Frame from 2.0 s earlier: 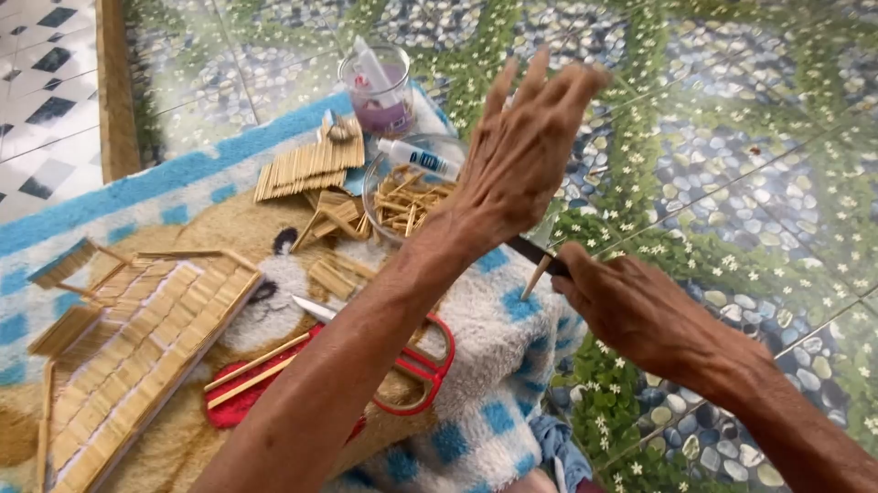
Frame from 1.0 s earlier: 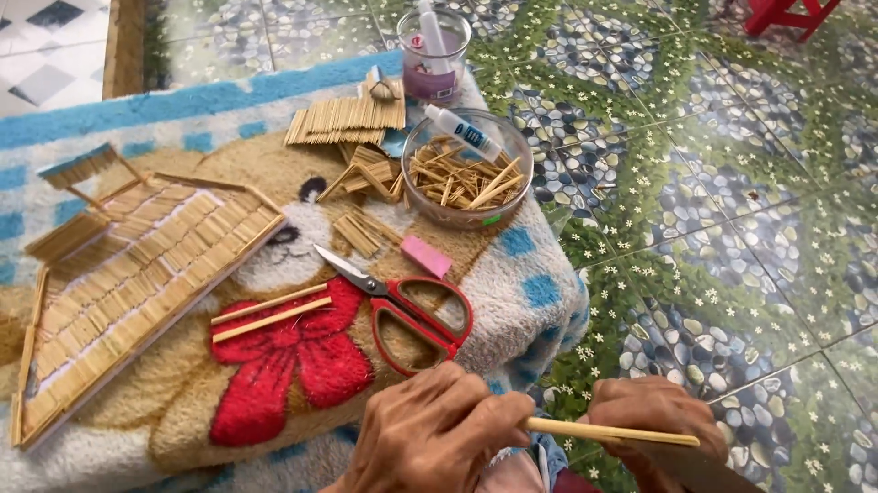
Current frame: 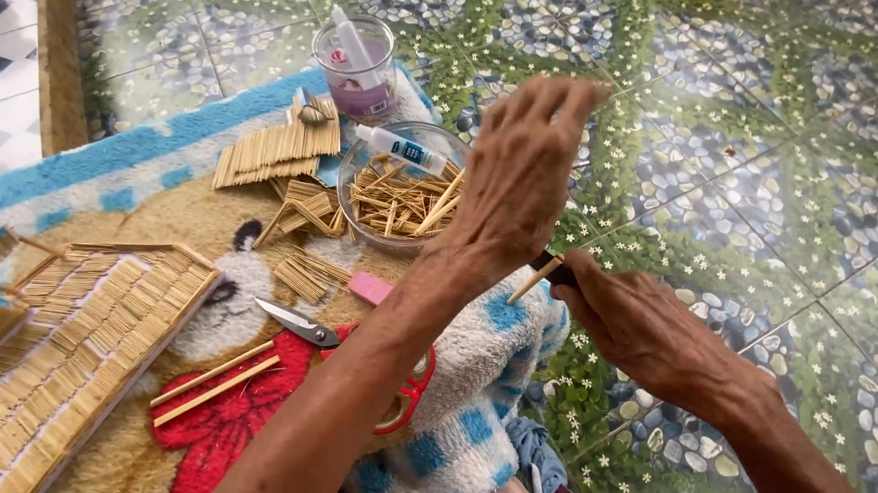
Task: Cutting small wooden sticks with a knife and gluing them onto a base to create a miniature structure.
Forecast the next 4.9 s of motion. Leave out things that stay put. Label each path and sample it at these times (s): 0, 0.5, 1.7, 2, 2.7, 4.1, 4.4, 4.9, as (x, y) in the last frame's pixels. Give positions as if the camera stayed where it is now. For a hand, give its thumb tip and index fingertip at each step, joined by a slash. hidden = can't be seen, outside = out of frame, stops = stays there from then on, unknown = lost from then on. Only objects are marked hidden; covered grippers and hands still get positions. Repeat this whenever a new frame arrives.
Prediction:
black-handled knife: (551, 267) (534, 271) (531, 282) (531, 283) (529, 284) (540, 325) (552, 324) (549, 320)
wooden stick: (535, 279) (533, 282) (535, 279) (536, 279) (545, 279) (544, 285) (552, 273) (521, 284)
left hand: (574, 130)/(597, 101) (542, 148)/(581, 129) (524, 184)/(557, 174) (518, 192)/(559, 173) (590, 270)/(545, 241) (534, 275)/(523, 278) (556, 265)/(551, 264) (586, 124)/(588, 114)
right hand: (557, 298)/(569, 297) (556, 308)/(570, 305) (546, 310)/(551, 297) (543, 311)/(553, 297) (550, 314)/(580, 342) (568, 357)/(554, 341) (569, 351)/(562, 340) (565, 359)/(562, 333)

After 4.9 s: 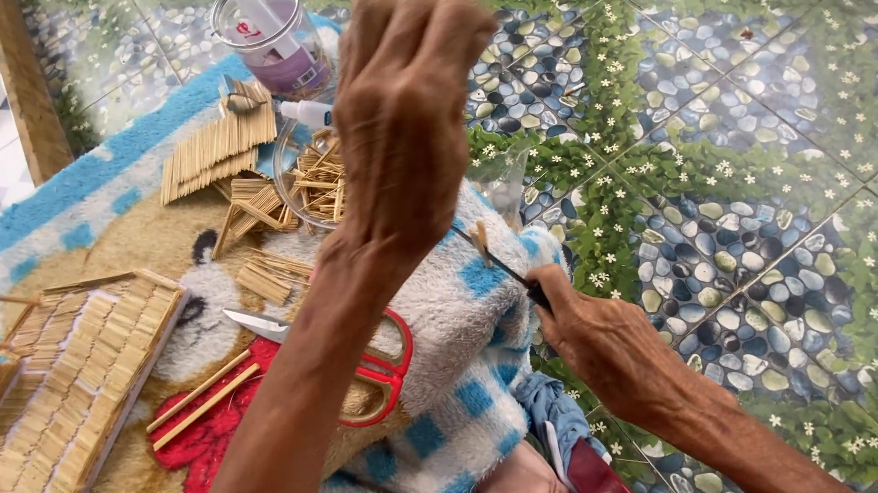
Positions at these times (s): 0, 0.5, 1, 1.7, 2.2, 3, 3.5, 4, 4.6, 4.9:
black-handled knife: (519, 278) (534, 277) (529, 273) (517, 290) (524, 264) (440, 295) (289, 411) outside outside outside
wooden stick: (481, 244) (535, 209) (584, 189) (569, 258) (488, 206) outside outside outside outside hidden
wooden stick: hidden (553, 292) (554, 283) (525, 251) (491, 214) outside hidden hidden outside hidden
left hand: (488, 37)/(481, 23) (499, 199)/(508, 183) (589, 202)/(569, 222) (560, 276)/(539, 269) (489, 195)/(469, 200) outside outside outside outside outside
right hand: (541, 317)/(535, 289) (562, 316)/(549, 286) (559, 313)/(543, 302) (522, 316)/(503, 320) (547, 324)/(536, 300) (487, 325)/(471, 281) (386, 465)/(345, 405) outside outside outside

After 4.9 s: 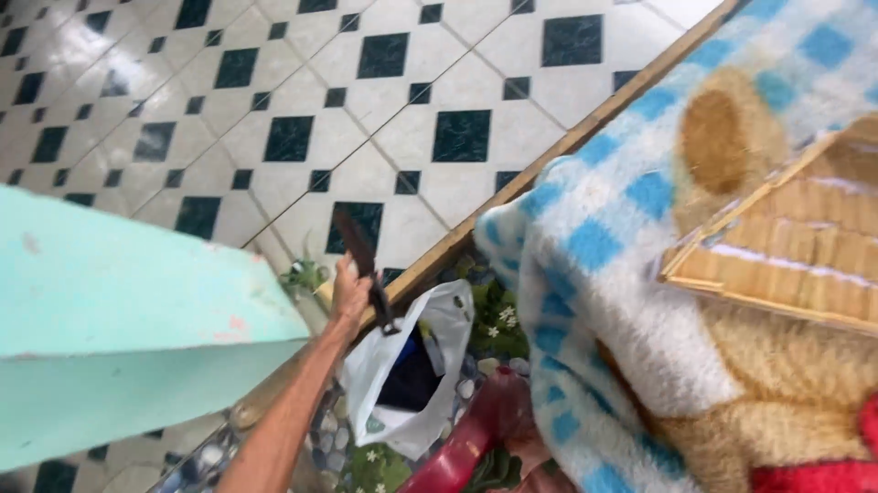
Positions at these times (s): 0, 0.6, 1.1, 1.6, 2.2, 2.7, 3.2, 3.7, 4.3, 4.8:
left hand: (374, 272)/(353, 247) (380, 234)/(371, 210) (463, 186)/(461, 164) (728, 288)/(759, 165) outside outside outside outside outside outside

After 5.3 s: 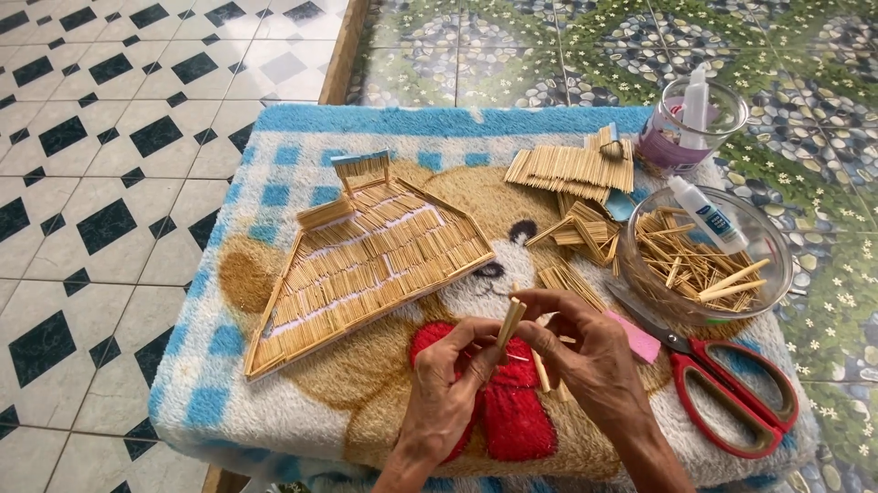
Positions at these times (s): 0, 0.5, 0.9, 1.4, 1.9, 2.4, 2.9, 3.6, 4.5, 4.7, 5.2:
flat wooden stick: (506, 326) (544, 199) (555, 172) (547, 184) (498, 175) (494, 177) (503, 177) (502, 183) (519, 191) (510, 191) (505, 181)
flat wooden stick: (513, 327) (551, 200) (560, 172) (550, 187) (498, 177) (491, 178) (498, 178) (498, 184) (522, 191) (514, 191) (510, 181)
left hand: (499, 353)/(511, 334) (535, 199)/(548, 188) (547, 162)/(555, 141) (543, 174)/(540, 157) (498, 144)/(506, 134) (493, 148)/(495, 133) (499, 156)/(496, 137) (498, 156)/(493, 141) (517, 150)/(519, 144) (513, 156)/(512, 150) (520, 167)/(521, 161)
right hand: (524, 330)/(518, 309) (549, 205)/(551, 192) (550, 166)/(563, 150) (586, 151)/(589, 143) (535, 174)/(534, 164) (520, 189)/(518, 180) (513, 193)/(513, 178) (511, 193)/(502, 187) (516, 182)/(512, 166) (516, 185)/(511, 173) (664, 135)/(659, 133)

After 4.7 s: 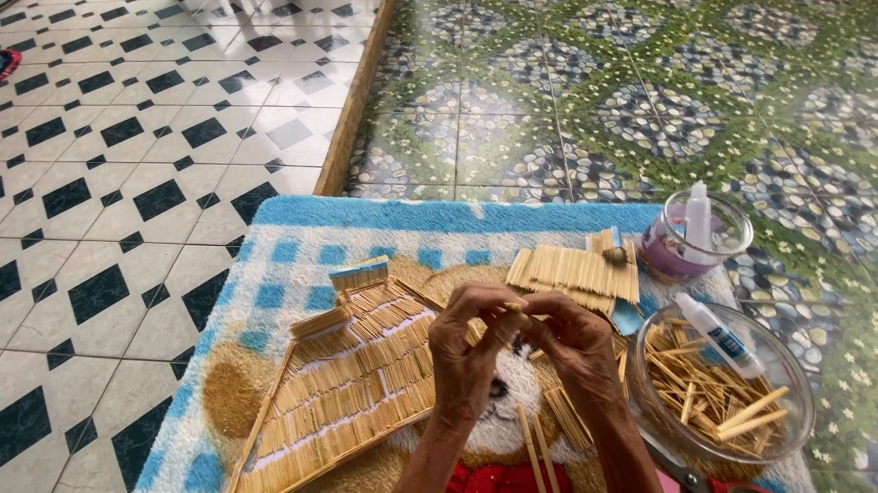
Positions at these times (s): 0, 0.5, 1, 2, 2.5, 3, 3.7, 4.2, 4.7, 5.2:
red-handled scissors: (700, 482) (700, 482) outside outside outside outside outside outside outside outside
flat wooden stick: (514, 307) (523, 304) (600, 377) outside outside outside outside outside outside outside
flat wooden stick: (519, 308) (527, 304) (604, 381) outside outside outside outside outside outside outside
left hand: (520, 312)/(518, 305) (526, 312)/(527, 305) (589, 383)/(590, 373) outside unknown
right hand: (522, 325)/(517, 312) (681, 314)/(675, 312) outside/(713, 476) outside outside outside outside outside outside outside

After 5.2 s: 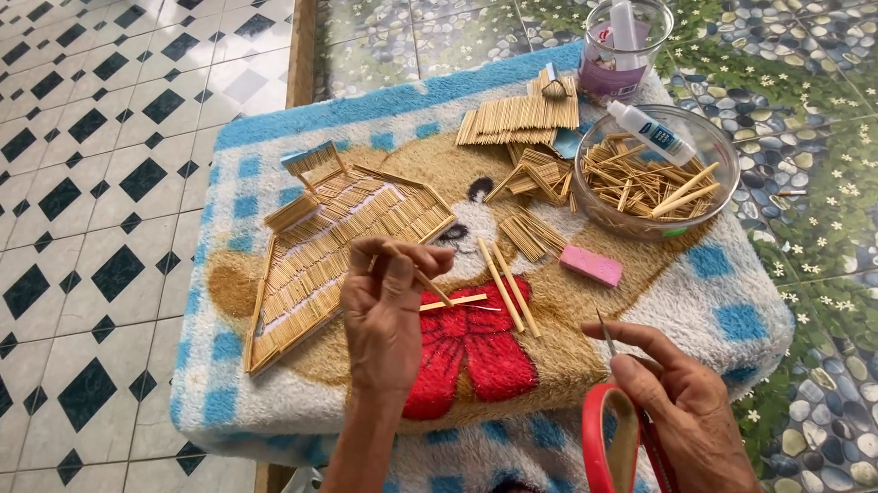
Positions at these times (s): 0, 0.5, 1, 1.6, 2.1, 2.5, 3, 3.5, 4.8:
red-handled scissors: (624, 404) (544, 450) (523, 451) (508, 463) (505, 444) (505, 453) (501, 450) (504, 447) (680, 297)
flat wooden stick: (423, 279) (494, 418) (481, 420) (464, 439) (422, 433) (462, 417) (463, 424) (474, 422) (558, 380)
left hand: (407, 266)/(405, 254) (502, 423)/(487, 416) (487, 421)/(472, 415) (465, 442)/(456, 437) (483, 430)/(469, 425) (466, 418)/(459, 411) (470, 426)/(460, 428) (480, 422)/(466, 430) (602, 372)/(593, 370)
right hand: (614, 360)/(583, 336) (546, 465)/(516, 399) (517, 468)/(500, 416) (505, 482)/(491, 439) (508, 462)/(499, 436) (500, 472)/(486, 407) (503, 472)/(481, 421) (509, 465)/(495, 421) (742, 331)/(741, 306)

